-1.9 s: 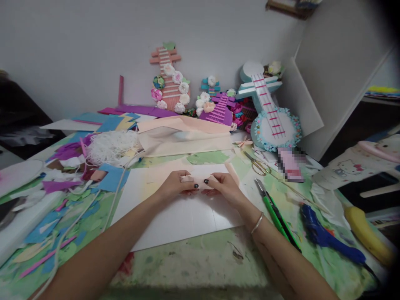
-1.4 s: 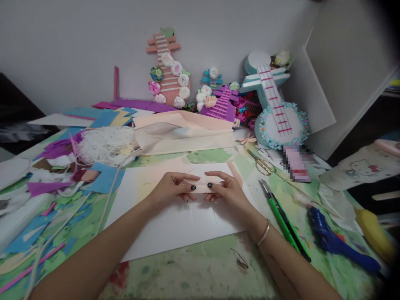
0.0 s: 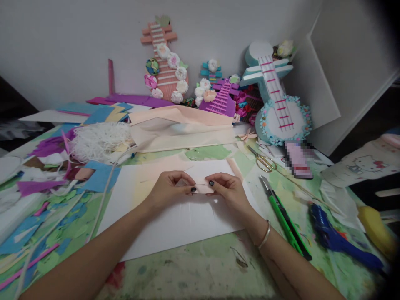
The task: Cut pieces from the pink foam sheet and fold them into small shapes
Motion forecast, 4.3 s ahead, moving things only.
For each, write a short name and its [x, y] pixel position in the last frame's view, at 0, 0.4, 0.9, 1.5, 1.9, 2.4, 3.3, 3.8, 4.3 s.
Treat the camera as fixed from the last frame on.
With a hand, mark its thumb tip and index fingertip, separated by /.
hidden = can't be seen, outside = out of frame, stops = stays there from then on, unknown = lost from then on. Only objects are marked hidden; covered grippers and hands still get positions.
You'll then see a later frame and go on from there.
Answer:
right hand: [210, 182]/[206, 179] [205, 187]/[209, 184] [208, 186]/[209, 182] [215, 188]/[212, 185] [213, 183]/[211, 185] [207, 187]/[208, 180] [208, 187]/[207, 179] [214, 186]/[208, 182] [212, 182]/[213, 177]

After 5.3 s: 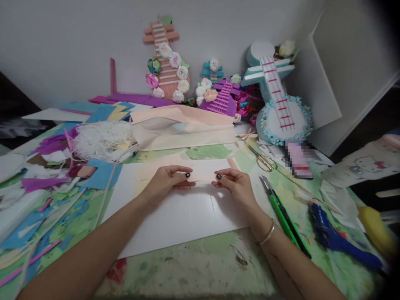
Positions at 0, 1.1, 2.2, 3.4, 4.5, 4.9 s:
folded pale pink strip: [202, 182] [199, 187] [203, 189] [204, 191] [205, 190] [205, 193]
left hand: [193, 175]/[192, 171] [196, 178]/[196, 180] [202, 190]/[204, 191] stops
right hand: [217, 176]/[216, 174] [200, 190]/[201, 192] [204, 189]/[203, 182] [204, 191]/[204, 189] [205, 190]/[207, 187] [206, 192]/[209, 180]

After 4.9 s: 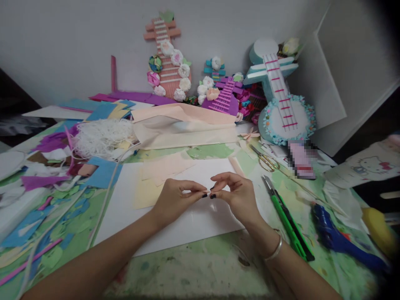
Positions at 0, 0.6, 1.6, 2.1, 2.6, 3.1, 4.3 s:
folded pale pink strip: [208, 193] [208, 187] [219, 168] stops
pale pink square piece: [177, 163] [177, 163] [182, 161] [179, 162] [189, 187] [206, 186] [203, 193]
left hand: [205, 193]/[209, 192] [204, 191]/[202, 190] [180, 169]/[180, 166] [170, 167]/[173, 171] [189, 166]/[183, 166] [187, 190]/[202, 177] [191, 200]/[200, 206]
right hand: [209, 191]/[212, 180] [215, 184]/[215, 181] [231, 171]/[232, 168] [230, 173]/[229, 169] [211, 189]/[208, 164] [216, 190]/[212, 178] [213, 197]/[208, 201]

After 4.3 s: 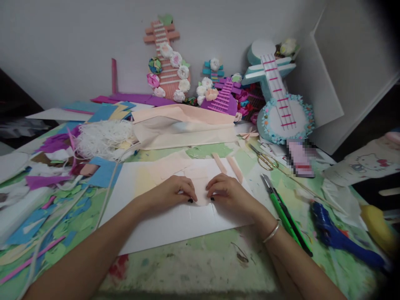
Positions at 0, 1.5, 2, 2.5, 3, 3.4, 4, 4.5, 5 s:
left hand: [190, 198]/[199, 204] [191, 202]/[194, 203] [192, 198]/[195, 200] [192, 198]/[195, 199] [192, 197]/[196, 199] [194, 204]/[195, 208] [190, 220]/[198, 205] stops
right hand: [212, 195]/[207, 199] [210, 195]/[206, 198] [207, 197]/[203, 199] [205, 197]/[202, 199] stops

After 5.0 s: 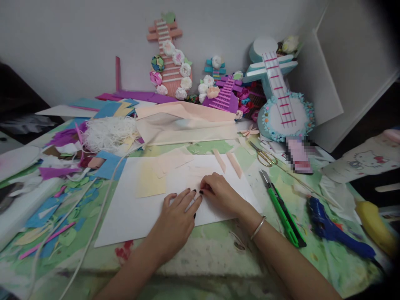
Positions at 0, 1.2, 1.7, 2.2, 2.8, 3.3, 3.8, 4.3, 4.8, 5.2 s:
left hand: [191, 212]/[202, 198] [192, 214]/[203, 199] [189, 209]/[199, 196] [191, 192]/[197, 191] [191, 187]/[193, 189] [190, 189]/[193, 190] [190, 190]/[193, 189] [193, 194]/[195, 189] [182, 185]/[184, 182] [194, 207]/[197, 197]
right hand: [203, 190]/[202, 191] [210, 191]/[206, 190] [211, 190]/[204, 191] [204, 213]/[196, 207] [208, 214]/[197, 207] [209, 214]/[197, 204] [206, 214]/[195, 203] stops

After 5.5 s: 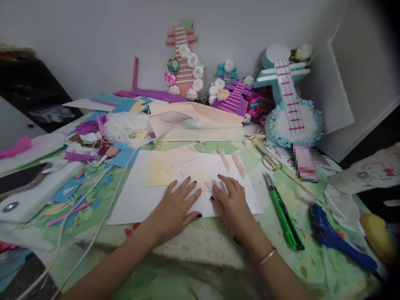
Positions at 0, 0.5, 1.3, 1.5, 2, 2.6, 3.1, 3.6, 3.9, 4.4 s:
left hand: [199, 210]/[203, 191] [199, 201]/[204, 192] [199, 188]/[200, 192] [199, 188]/[200, 193] [191, 199]/[195, 198] [195, 202]/[198, 200] [191, 197]/[194, 195] [191, 196]/[195, 193] [190, 197]/[195, 194] [190, 193]/[195, 202]
right hand: [216, 195]/[212, 189] [220, 196]/[210, 186] [210, 198]/[203, 187] [205, 192]/[201, 192] [203, 197]/[201, 191] [207, 192]/[202, 196] [206, 192]/[201, 195] [200, 200]/[197, 198] [209, 193]/[202, 195] [209, 197]/[202, 200]

